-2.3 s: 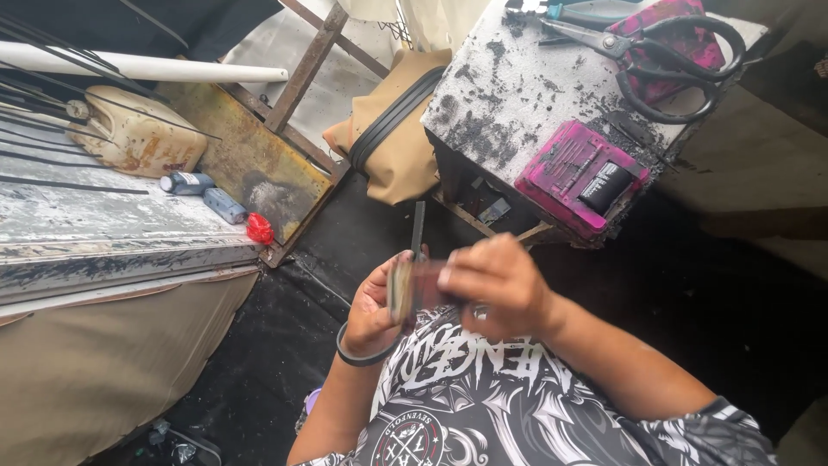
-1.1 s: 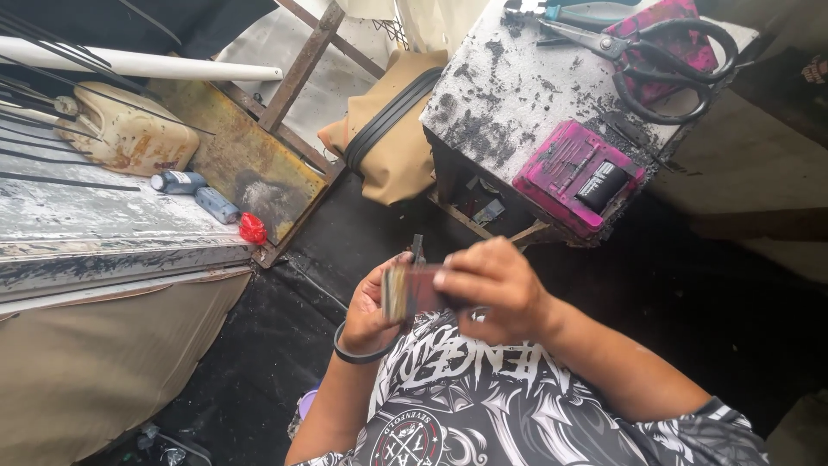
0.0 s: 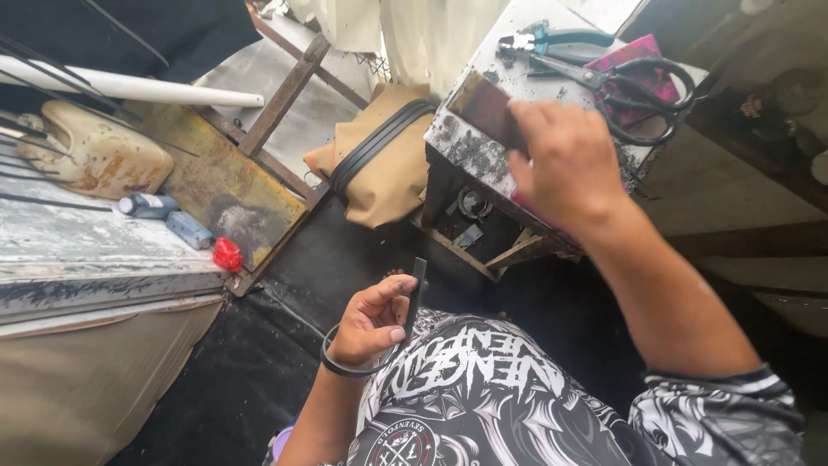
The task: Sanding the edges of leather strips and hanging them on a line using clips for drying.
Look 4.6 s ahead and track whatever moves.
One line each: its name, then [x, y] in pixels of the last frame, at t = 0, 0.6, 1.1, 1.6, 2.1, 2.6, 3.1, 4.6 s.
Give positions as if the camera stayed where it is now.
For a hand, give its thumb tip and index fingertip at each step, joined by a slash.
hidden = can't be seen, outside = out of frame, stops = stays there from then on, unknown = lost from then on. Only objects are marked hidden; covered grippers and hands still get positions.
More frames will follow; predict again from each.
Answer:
reddish-brown sanding block: [486, 110] [506, 90] stops
long black leather strip: [339, 368] [350, 333] [378, 326] [450, 285] [468, 262] [477, 264] [471, 260] [517, 302]
left hand: [404, 332]/[407, 284] [433, 307]/[445, 268] [450, 274]/[461, 264] [466, 383]/[499, 359] [458, 255]/[459, 252] [462, 241]/[460, 265] [471, 256]/[463, 264] [465, 290]/[469, 279]
right hand: [515, 154]/[512, 111] [470, 256]/[453, 241] [487, 256]/[473, 248] [488, 235]/[477, 232] [473, 274]/[468, 267] [480, 281]/[477, 291] [478, 278]/[476, 288] [584, 332]/[566, 326]

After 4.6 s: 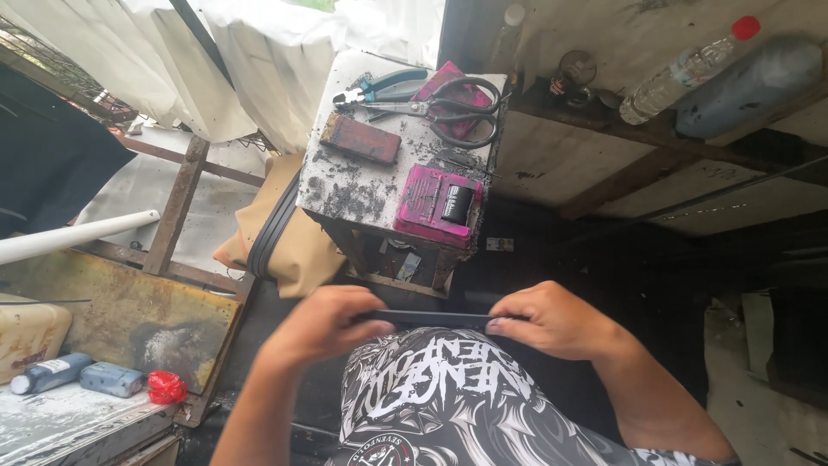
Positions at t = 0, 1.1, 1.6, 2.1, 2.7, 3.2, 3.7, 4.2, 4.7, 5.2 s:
long black leather strip: [433, 318] [436, 173] [447, 178] [430, 184] [424, 186] [435, 191] [453, 195] [456, 195] [473, 197] [494, 203]
left hand: [385, 327]/[386, 315] [427, 183]/[430, 147] [426, 178]/[429, 174] [403, 176]/[409, 175] [397, 178]/[405, 176] [409, 185]/[417, 183] [429, 189]/[435, 188] stops
right hand: [497, 321]/[482, 322] [479, 189]/[472, 153] [481, 191]/[475, 170] [459, 192]/[451, 191] [452, 192]/[446, 192] [466, 196]/[460, 196] [482, 202]/[479, 202] [488, 202]/[482, 204] [512, 205]/[507, 209] [560, 217]/[557, 222]

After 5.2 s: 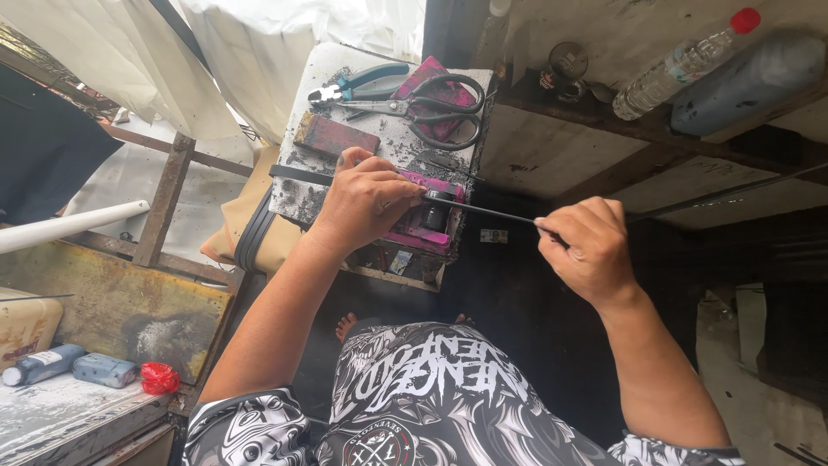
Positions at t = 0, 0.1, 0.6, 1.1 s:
long black leather strip: [476, 208] [481, 210] [513, 221] [542, 231]
right hand: [544, 223]/[540, 229] [559, 228]/[554, 234] [632, 250]/[628, 251] [695, 274]/[693, 273]

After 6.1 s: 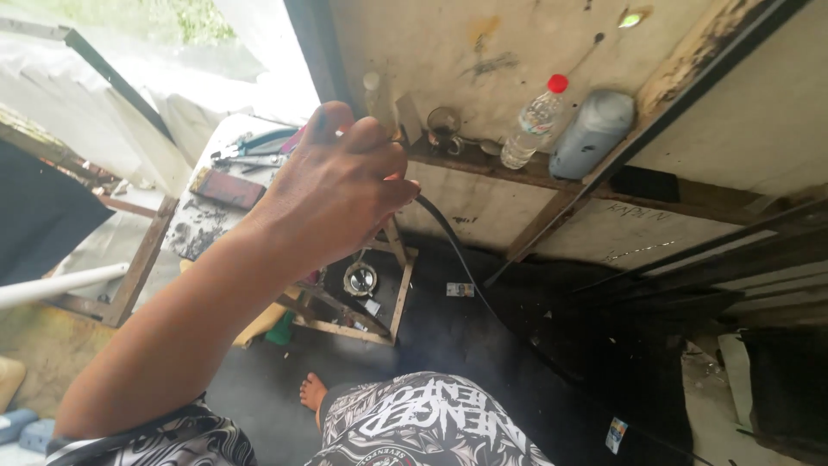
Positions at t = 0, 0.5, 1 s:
long black leather strip: [498, 317] [569, 369] outside
left hand: [401, 189]/[399, 199] [595, 146]/[537, 178] outside/[810, 297]

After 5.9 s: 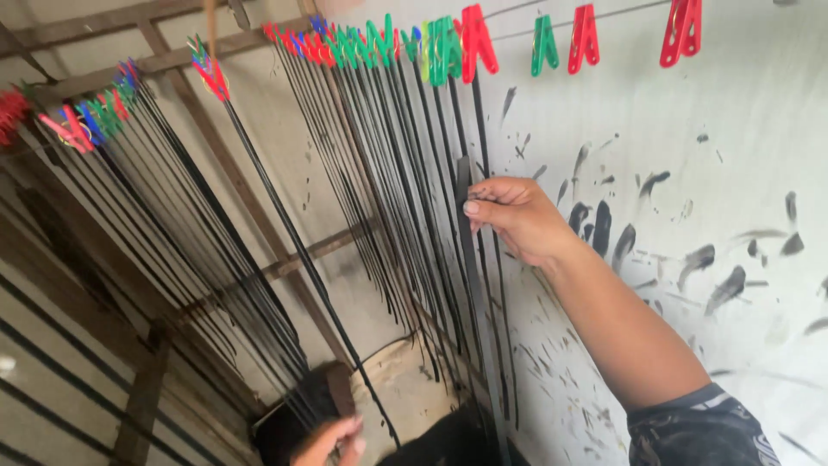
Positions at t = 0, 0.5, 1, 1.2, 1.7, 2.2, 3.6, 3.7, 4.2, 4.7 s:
long black leather strip: [483, 317] [509, 268] [515, 245] [522, 242] [537, 243] [554, 242] [551, 235] [552, 235] [538, 237] [538, 241]
green plastic clothespin: [545, 44] [545, 44] [537, 43] [537, 40] [519, 36] [514, 50] [521, 56] [522, 55] [510, 57] [498, 59]
left hand: [364, 418]/[364, 403] [482, 183]/[483, 143] [545, 72]/[529, 25] [511, 68]/[539, 10] [454, 65]/[494, 22] [454, 45]/[483, 37] [471, 45]/[499, 37] [474, 43]/[499, 38] [462, 46]/[487, 42] [455, 48]/[477, 47]
right hand: [468, 208]/[469, 204] [503, 181]/[502, 174] [514, 166]/[516, 160] [520, 160]/[521, 152] [522, 136]/[522, 127] [528, 119]/[527, 119] [525, 105]/[521, 104] [527, 106]/[517, 106] [533, 135]/[515, 141] [531, 158]/[512, 161]

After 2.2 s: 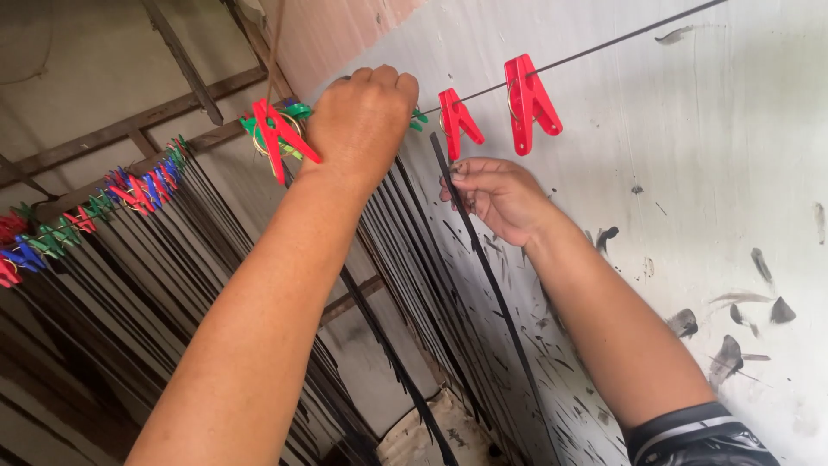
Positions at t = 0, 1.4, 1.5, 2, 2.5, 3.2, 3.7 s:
left hand: [365, 121]/[389, 110] [380, 119]/[402, 109] [382, 117]/[402, 109] [375, 121]/[396, 114] [373, 122]/[393, 118] [374, 123]/[393, 115] [368, 126]/[407, 66]
right hand: [453, 182]/[453, 183] [447, 169]/[443, 168] [449, 171]/[440, 171] [467, 197]/[450, 204] [473, 219]/[454, 225] [477, 235]/[460, 239] [476, 236]/[455, 245]

